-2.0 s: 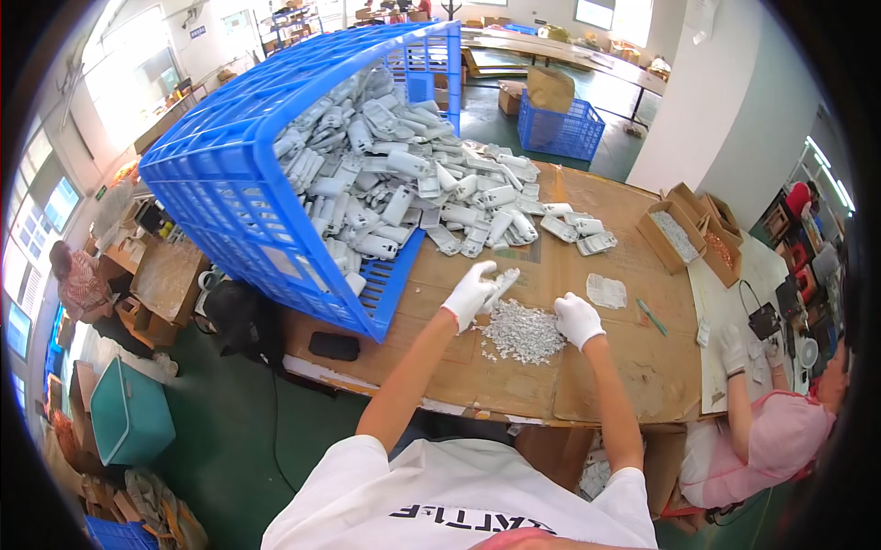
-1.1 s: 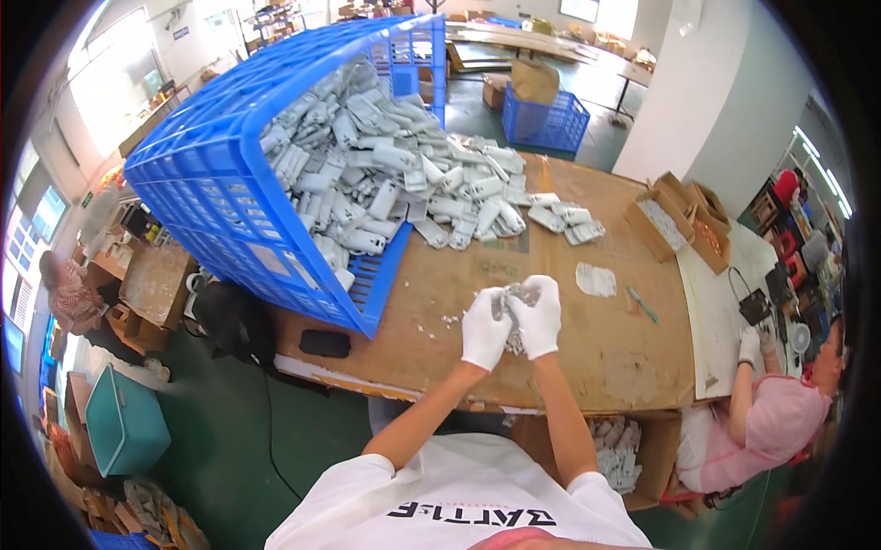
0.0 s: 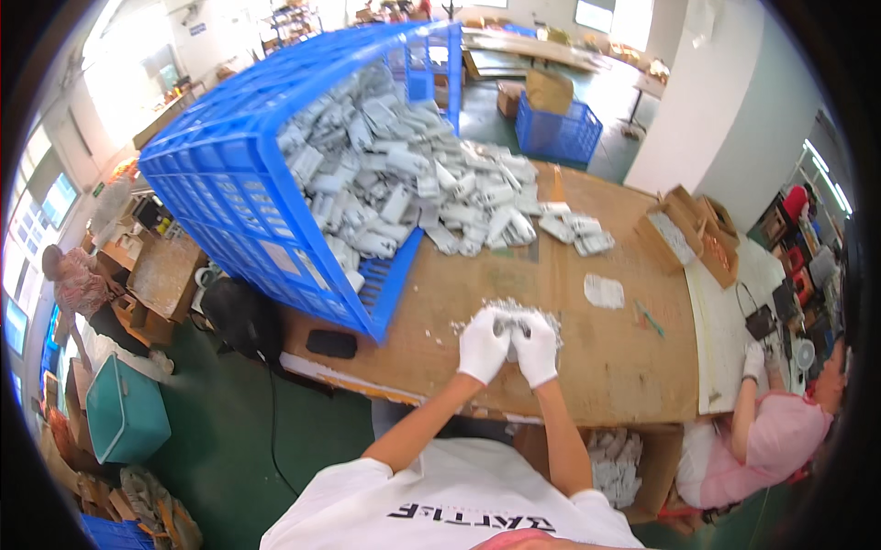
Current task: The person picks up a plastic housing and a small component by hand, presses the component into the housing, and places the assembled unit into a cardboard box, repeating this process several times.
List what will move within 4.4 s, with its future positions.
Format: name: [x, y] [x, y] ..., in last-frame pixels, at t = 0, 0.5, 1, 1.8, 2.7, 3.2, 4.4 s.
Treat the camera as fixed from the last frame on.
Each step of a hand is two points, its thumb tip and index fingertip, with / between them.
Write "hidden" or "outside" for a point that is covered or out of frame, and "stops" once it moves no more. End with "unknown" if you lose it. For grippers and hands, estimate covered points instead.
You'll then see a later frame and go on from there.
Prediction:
left hand: [505, 327]/[506, 318] [500, 325]/[497, 311] [500, 323]/[498, 312] [499, 328]/[496, 315] [503, 333]/[500, 322] [505, 338]/[500, 326] [547, 233]/[553, 222]
right hand: [515, 331]/[510, 318] [509, 326]/[503, 319] [509, 323]/[504, 320] [510, 325]/[508, 328] [507, 326]/[506, 327] [507, 328]/[508, 331] [708, 322]/[707, 336]

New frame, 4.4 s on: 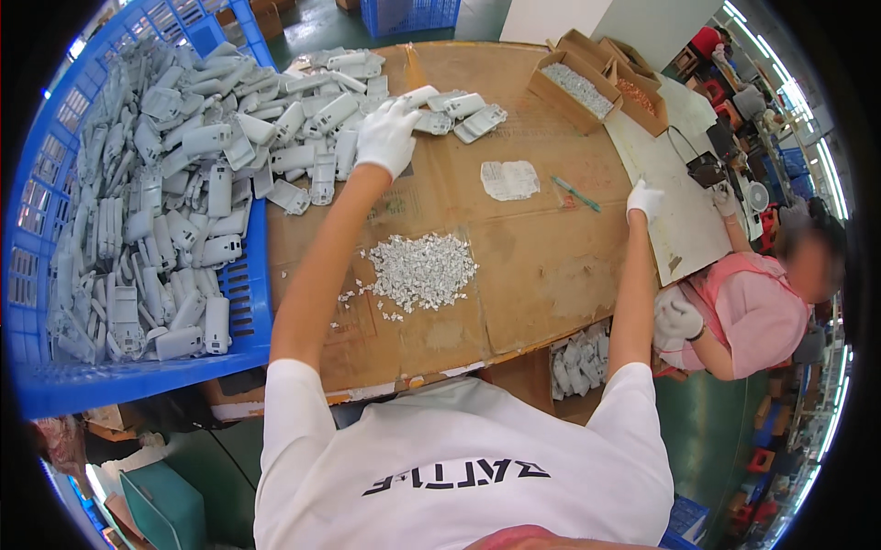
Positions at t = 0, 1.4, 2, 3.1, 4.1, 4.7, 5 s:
white plastic housing: hidden [393, 275] [406, 290] [630, 182] [626, 188] stops
white plastic housing: hidden hidden hidden hidden [355, 170] [378, 324] [376, 305]
left hand: [411, 136]/[414, 120] [404, 274]/[390, 248] [397, 281]/[392, 267] [379, 162]/[393, 148] [342, 149]/[348, 138] [370, 304]/[376, 297] [364, 290]/[374, 283]
right hand: [642, 178]/[645, 192] [404, 267]/[407, 262] [408, 277]/[403, 262] [635, 185]/[635, 192] [455, 245]/[456, 246] [476, 227]/[474, 224] [418, 253]/[414, 245]

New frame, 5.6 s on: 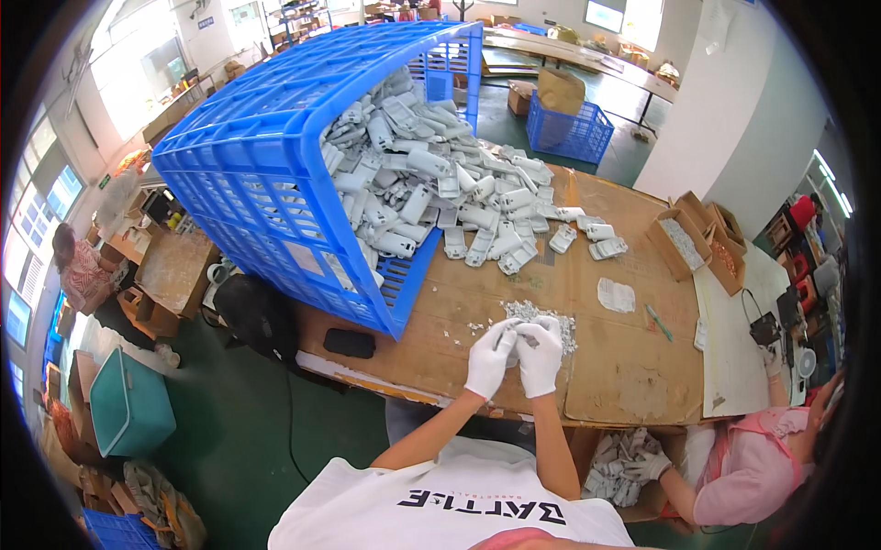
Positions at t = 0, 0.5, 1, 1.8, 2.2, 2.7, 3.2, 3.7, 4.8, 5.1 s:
white plastic housing: [512, 341] [519, 341] [520, 348] [524, 343] [557, 357] [660, 353] [672, 354] [700, 359] stops
white plastic housing: [518, 257] [518, 257] [518, 257] [518, 257] [518, 257] [517, 249] [513, 301] [497, 321] [503, 348] [508, 345]
left hand: [513, 332]/[518, 323] [516, 343]/[517, 333] [513, 350]/[514, 343] [514, 347]/[513, 330] [535, 345]/[532, 324] [504, 265]/[502, 259] [484, 315]/[485, 307] [472, 332]/[473, 326] [492, 355]/[495, 325] [504, 352]/[506, 329]
right hand: [516, 338]/[518, 330] [525, 341]/[523, 324] [523, 351]/[521, 341] [519, 342]/[518, 337] [557, 345]/[552, 350] [661, 357]/[675, 350] [675, 369]/[676, 364] [686, 376]/[691, 376] [574, 320]/[574, 315] [509, 350]/[511, 344]

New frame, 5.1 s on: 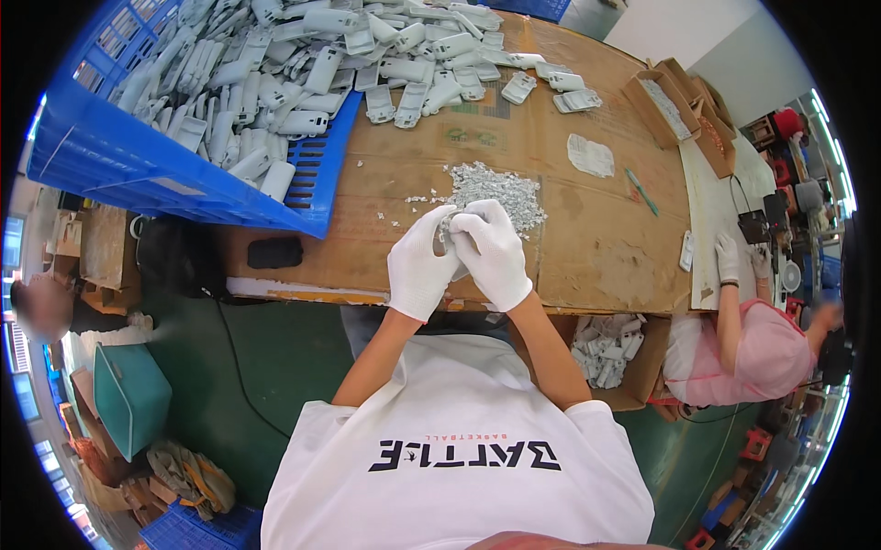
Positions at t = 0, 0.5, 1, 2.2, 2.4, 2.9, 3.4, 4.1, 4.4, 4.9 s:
white plastic housing: [452, 236] [460, 238] [461, 240] [462, 239] [464, 238] [487, 230] [544, 207] [696, 222] stops
white plastic housing: [410, 104] [410, 104] [410, 104] [410, 104] [410, 104] [410, 104] [410, 104] [387, 98] [413, 161] [449, 196]
left hand: [452, 239]/[451, 209] [455, 237]/[458, 211] [455, 237]/[455, 214] [456, 249]/[460, 212] [458, 250]/[462, 212] [477, 233]/[479, 197] [514, 204]/[513, 183] [398, 111]/[392, 87] [425, 168]/[421, 161] [437, 211]/[451, 215]
right hand: [458, 236]/[458, 230] [463, 230]/[460, 205] [465, 233]/[458, 213] [460, 235]/[451, 220] [459, 234]/[452, 221] [506, 237]/[523, 199] [543, 247]/[545, 238] [570, 200]/[571, 193] [532, 190]/[529, 189] [545, 191]/[546, 185]

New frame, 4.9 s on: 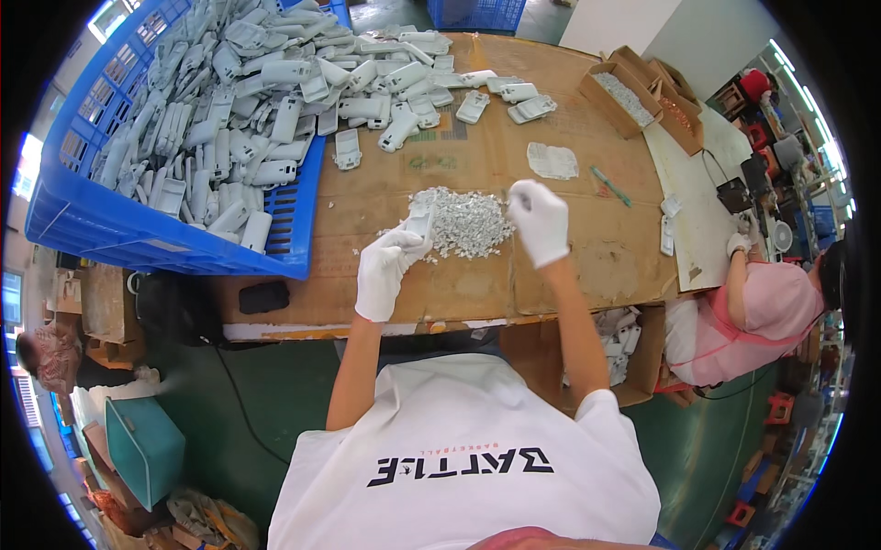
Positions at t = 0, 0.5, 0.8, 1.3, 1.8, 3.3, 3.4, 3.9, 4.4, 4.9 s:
white plastic housing: [416, 224] [442, 243] [440, 253] [434, 254] [441, 254] [467, 249] [472, 233] [649, 194] stops
white plastic housing: [398, 131] [398, 131] [398, 131] [398, 131] [398, 131] [398, 131] [398, 131] [410, 118] [402, 160] [397, 233]
left hand: [406, 240]/[420, 242] [453, 259]/[437, 224] [452, 265]/[441, 233] [438, 255]/[433, 248] [440, 263]/[432, 249] [458, 256]/[456, 239] [462, 241]/[459, 222] [419, 137]/[406, 117] [391, 155]/[387, 136] [387, 233]/[379, 210]
right hand: [510, 204]/[510, 198] [460, 233]/[462, 226] [463, 229]/[469, 217] [447, 252]/[438, 234] [451, 251]/[437, 239] [461, 244]/[462, 236] [471, 237]/[472, 229] [657, 197]/[658, 201] [503, 210]/[511, 208] [518, 207]/[516, 202]

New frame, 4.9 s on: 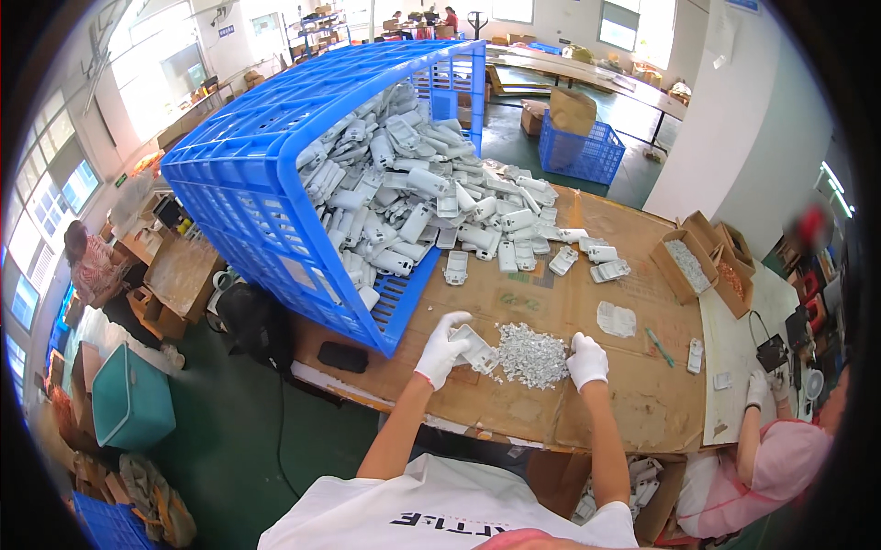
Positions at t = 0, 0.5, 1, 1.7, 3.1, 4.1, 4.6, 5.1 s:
white plastic housing: [474, 348] [493, 346] [492, 361] [497, 365] [511, 373] [521, 367] [530, 364] [627, 331]
left hand: [465, 345]/[464, 325] [489, 350]/[493, 342] [495, 368]/[492, 352] [499, 372]/[497, 353] [504, 382]/[502, 361] [515, 378]/[513, 355] [525, 375]/[526, 351] [616, 343]/[614, 334]
right hand: [576, 352]/[575, 348] [520, 349]/[519, 342] [504, 354]/[506, 348] [508, 365]/[507, 360] [509, 372]/[507, 370] [518, 369]/[513, 365] [531, 368]/[527, 359] [614, 365]/[617, 359]

